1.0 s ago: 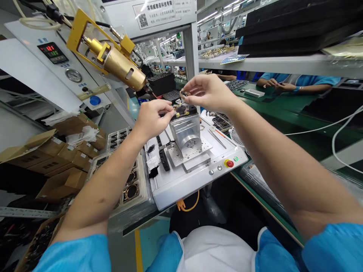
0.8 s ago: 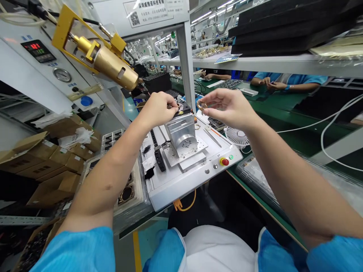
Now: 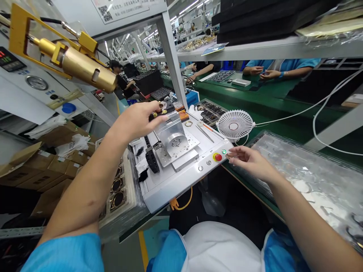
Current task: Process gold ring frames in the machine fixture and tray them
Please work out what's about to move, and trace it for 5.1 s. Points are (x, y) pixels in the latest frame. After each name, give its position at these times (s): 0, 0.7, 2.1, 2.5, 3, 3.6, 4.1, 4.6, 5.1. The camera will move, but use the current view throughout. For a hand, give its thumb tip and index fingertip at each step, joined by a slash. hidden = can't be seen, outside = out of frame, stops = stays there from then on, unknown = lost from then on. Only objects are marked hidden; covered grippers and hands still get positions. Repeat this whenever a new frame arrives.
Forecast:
gold ring frame: (230, 157) (225, 167) (217, 195) (227, 209) (210, 203) (201, 202) (226, 208) (220, 206) (210, 192)
black round display with ribbon cable: hidden hidden outside (227, 183) (215, 181) (198, 175) (222, 174) (223, 182) (218, 191)
left hand: (165, 119)/(160, 116) (182, 207)/(189, 187) (219, 199)/(214, 187) (228, 222)/(228, 188) (208, 207)/(212, 183) (202, 211)/(195, 179) (226, 217)/(224, 186) (222, 217)/(225, 193) (210, 202)/(207, 183)
right hand: (227, 160)/(228, 153) (222, 170)/(223, 152) (350, 181)/(357, 179) (227, 184)/(220, 176) (215, 184)/(217, 186) (198, 152)/(204, 148) (219, 175)/(215, 174) (221, 188)/(219, 182) (215, 192)/(221, 194)

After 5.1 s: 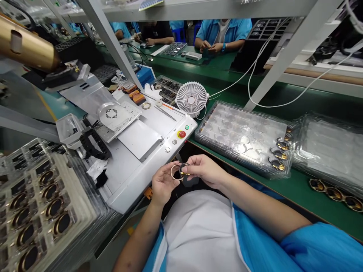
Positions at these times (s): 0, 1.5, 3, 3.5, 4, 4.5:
gold ring frame: (177, 172) (174, 174) (202, 159) (298, 186) hidden hidden
gold ring frame: hidden hidden hidden hidden (37, 187) (22, 190)
black round display with ribbon cable: (183, 168) (174, 174) (201, 159) (298, 186) hidden hidden
left hand: (179, 181)/(173, 165) (179, 183)/(168, 170) (182, 178)/(169, 160) (175, 176)/(174, 170) (46, 195)/(43, 183) (24, 191)/(27, 188)
right hand: (180, 171)/(187, 169) (169, 178)/(181, 175) (196, 159)/(201, 160) (294, 182)/(298, 194) unknown

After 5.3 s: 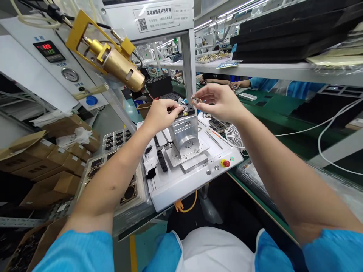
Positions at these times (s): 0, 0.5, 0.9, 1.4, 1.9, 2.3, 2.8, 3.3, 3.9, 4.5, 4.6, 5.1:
gold ring frame: (196, 100) (236, 170) (233, 174) (226, 197) (220, 199) (226, 202) (231, 214) (216, 204) (205, 204) (227, 209) (227, 210) (226, 211)
black round display with ribbon cable: outside outside outside outside outside outside (237, 191) (226, 187) (206, 178) (229, 183) (229, 184) (234, 188)
left hand: (180, 109)/(179, 113) (188, 127)/(182, 110) (191, 186)/(194, 171) (226, 202)/(223, 189) (221, 202)/(216, 191) (228, 205)/(223, 194) (233, 227)/(233, 194) (215, 208)/(218, 189) (211, 213)/(202, 181) (232, 227)/(226, 190) (232, 229)/(226, 192) (228, 224)/(227, 192)
right hand: (193, 107)/(194, 99) (234, 174)/(233, 158) (232, 177)/(232, 159) (223, 214)/(223, 188) outside outside (235, 192)/(230, 175) (225, 184)/(226, 186) (211, 160)/(215, 161) (226, 182)/(223, 182) (225, 183)/(224, 184) (231, 185)/(229, 188)

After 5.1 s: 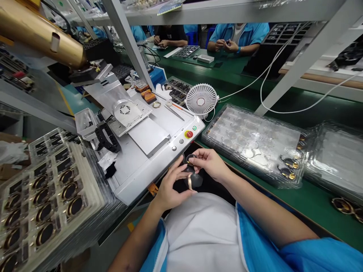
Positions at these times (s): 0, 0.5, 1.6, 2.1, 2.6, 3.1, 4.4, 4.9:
gold ring frame: (190, 183) (180, 176) (179, 177) (171, 170) (166, 172) (171, 169) (341, 198) (352, 205)
black round display with ribbon cable: (191, 160) (184, 174) (181, 176) (171, 169) (164, 173) (170, 170) (342, 198) (352, 205)
left hand: (194, 192)/(187, 166) (185, 187)/(176, 168) (184, 186)/(173, 170) (173, 176)/(166, 164) (173, 179)/(156, 163) (176, 175)/(161, 160) (186, 178)/(183, 173) unknown
right hand: (188, 159)/(191, 160) (179, 180)/(188, 172) (174, 180)/(184, 174) (164, 171)/(176, 168) (160, 138)/(173, 142) (168, 167)/(175, 169) (334, 195)/(333, 195) (362, 188)/(356, 185)

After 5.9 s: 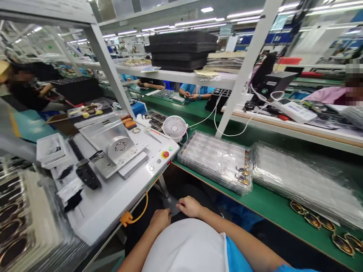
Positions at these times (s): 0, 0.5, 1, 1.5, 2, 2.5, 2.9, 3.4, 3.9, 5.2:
gold ring frame: (88, 110) (88, 110) (88, 110) (88, 110) (88, 110) (88, 110) (88, 110) (93, 105) (127, 116) (173, 164)
gold ring frame: hidden hidden hidden hidden hidden hidden outside outside (81, 113) (87, 110)
left hand: (170, 215)/(171, 214) (180, 231)/(182, 221) (185, 225)/(183, 218) (187, 222)/(180, 218) (185, 223)/(179, 223) (105, 224)/(113, 213) outside outside (72, 111)/(77, 115) (167, 170)/(166, 165)
right hand: (177, 205)/(180, 209) (181, 210)/(183, 213) (186, 211)/(187, 214) (185, 208)/(186, 211) (183, 207)/(185, 210) (178, 207)/(183, 212) (167, 193)/(166, 193) (78, 115)/(86, 112) (128, 120)/(124, 112) (173, 169)/(168, 155)

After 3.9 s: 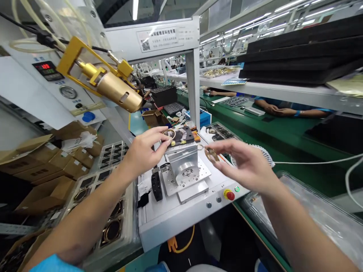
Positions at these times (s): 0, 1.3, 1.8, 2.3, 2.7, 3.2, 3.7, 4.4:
gold ring frame: (212, 154) (242, 218) (251, 247) (253, 271) outside outside (217, 259) (222, 261)
black round display with ribbon cable: outside outside outside outside outside (245, 241) (221, 229) (216, 220)
left hand: (168, 142)/(170, 143) (235, 227)/(231, 212) (252, 254)/(249, 233) outside/(253, 263) outside outside/(241, 237) outside/(218, 231) outside/(213, 224)
right hand: (214, 163)/(209, 149) (243, 230)/(236, 198) outside/(268, 236) outside outside/(323, 258) (253, 243)/(241, 235) (213, 190)/(214, 191) (216, 223)/(214, 215)

